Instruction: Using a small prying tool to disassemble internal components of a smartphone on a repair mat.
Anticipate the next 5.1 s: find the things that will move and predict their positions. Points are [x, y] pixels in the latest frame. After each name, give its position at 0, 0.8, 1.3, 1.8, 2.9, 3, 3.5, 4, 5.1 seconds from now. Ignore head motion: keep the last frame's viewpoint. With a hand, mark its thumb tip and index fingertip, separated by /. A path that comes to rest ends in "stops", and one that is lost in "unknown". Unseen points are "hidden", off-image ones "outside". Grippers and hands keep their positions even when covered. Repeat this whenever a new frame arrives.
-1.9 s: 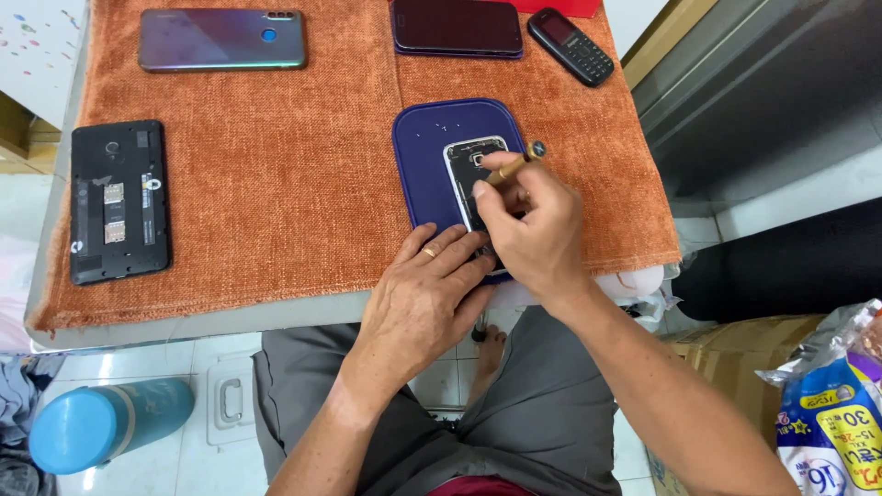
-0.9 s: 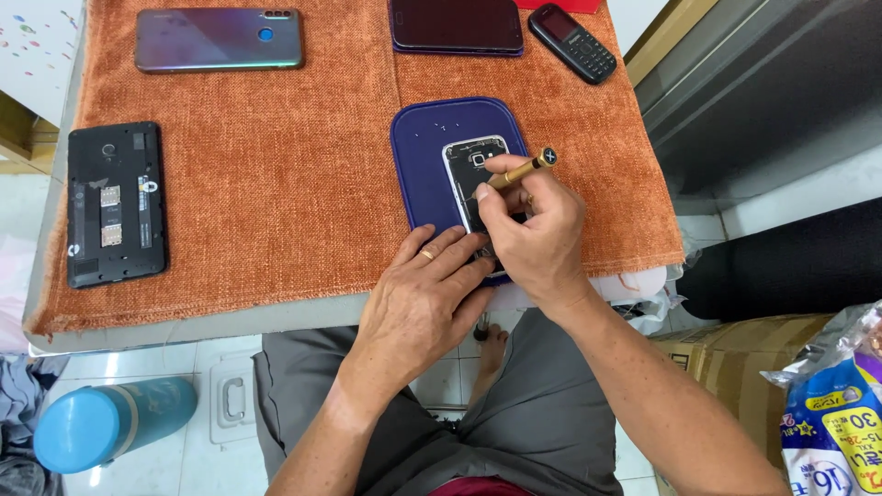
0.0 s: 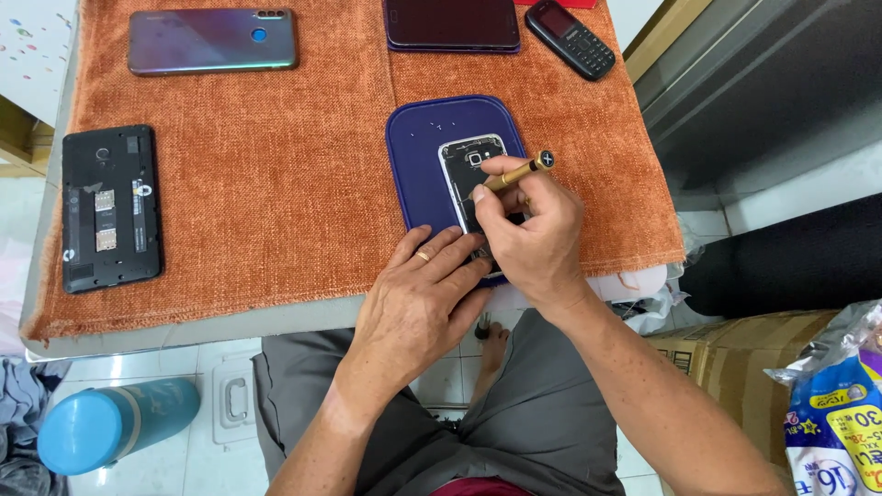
gold precision screwdriver: [511, 176] [514, 222] [509, 223] [504, 238] [507, 236] [509, 237] [508, 235] [517, 208] [487, 143]
right hand: [487, 187]/[483, 168] [485, 207]/[483, 207] [485, 209]/[483, 211] [474, 218]/[472, 220] [485, 218]/[480, 216] [485, 217]/[481, 216] [484, 217]/[479, 215] [485, 201]/[489, 195] [464, 150]/[469, 176]

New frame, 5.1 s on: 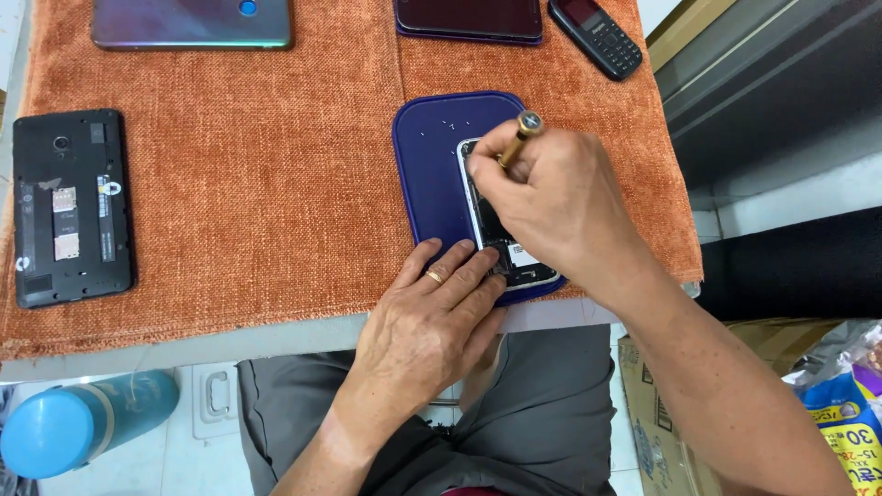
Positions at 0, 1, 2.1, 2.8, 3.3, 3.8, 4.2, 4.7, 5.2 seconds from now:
gold precision screwdriver: [511, 153] [513, 167] [509, 164] [504, 160] [535, 190] [538, 169] [542, 180] stops
right hand: [484, 160]/[489, 190] [484, 176]/[479, 180] [495, 178]/[478, 178] [481, 173]/[481, 177] [500, 192]/[498, 159] [499, 184]/[539, 121] [505, 189]/[541, 127] [503, 187]/[516, 147] [502, 187]/[516, 150]

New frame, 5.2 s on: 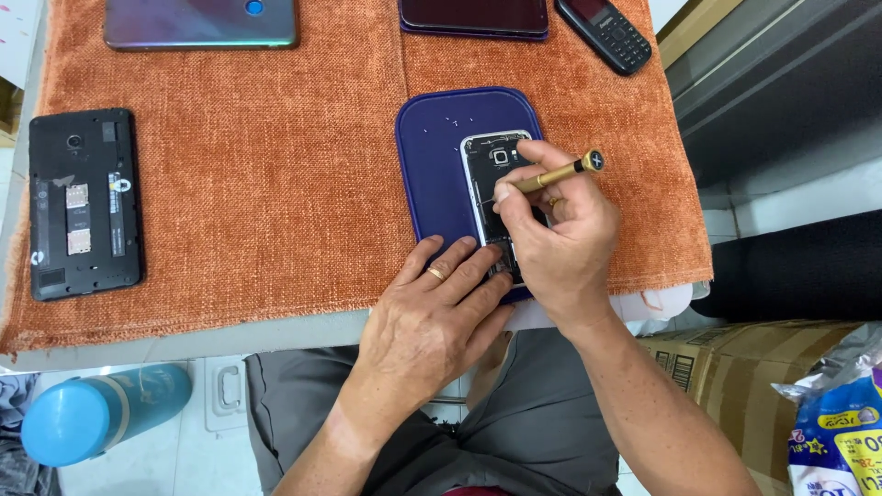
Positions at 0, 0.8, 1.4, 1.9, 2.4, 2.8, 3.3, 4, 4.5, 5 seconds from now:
gold precision screwdriver: [544, 179] [546, 180] [543, 179] [543, 181] [542, 183] [542, 181] [531, 152] [515, 153] [514, 176] [504, 162]
right hand: [504, 184]/[518, 147] [504, 183]/[516, 152] [504, 184]/[514, 155] [504, 184]/[512, 161] [504, 184]/[512, 162] [503, 183]/[511, 168] [492, 165]/[489, 139] [480, 169]/[472, 159] [486, 141]/[507, 161] [505, 160]/[477, 132]

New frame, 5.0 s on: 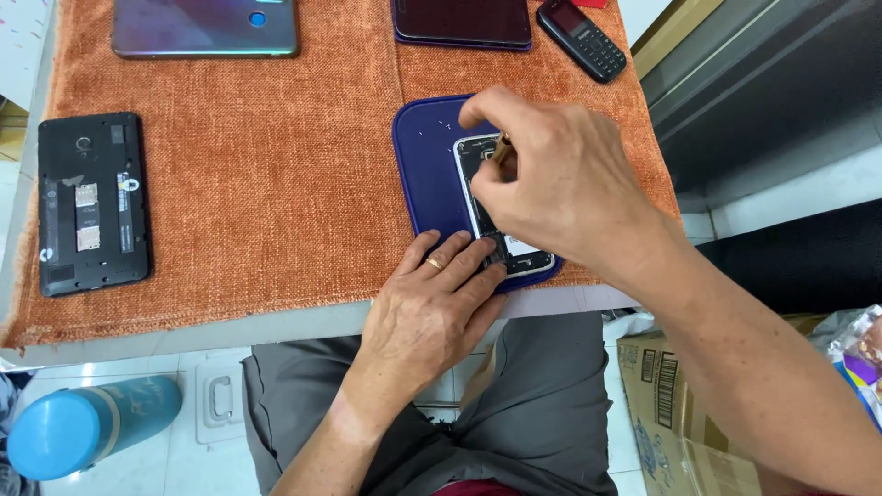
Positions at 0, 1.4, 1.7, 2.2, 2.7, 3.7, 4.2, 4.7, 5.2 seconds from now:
gold precision screwdriver: [499, 156] [501, 147] [505, 149] [510, 151] [500, 153] [504, 150] [520, 150] [538, 173] [543, 176]
left hand: [506, 291]/[501, 268] [504, 291]/[501, 265] [505, 290]/[503, 266] [505, 288]/[504, 266] [505, 290]/[503, 266] [506, 288]/[504, 265] [514, 297]/[507, 243] [533, 280]/[508, 236] [538, 278]/[511, 234]
right hand: [499, 154]/[474, 129] [499, 145]/[455, 115] [504, 142]/[461, 111] [495, 138]/[463, 122] [491, 141]/[458, 134] [502, 152]/[459, 122] [515, 148]/[472, 98] [522, 162]/[520, 122] [520, 166]/[526, 124]

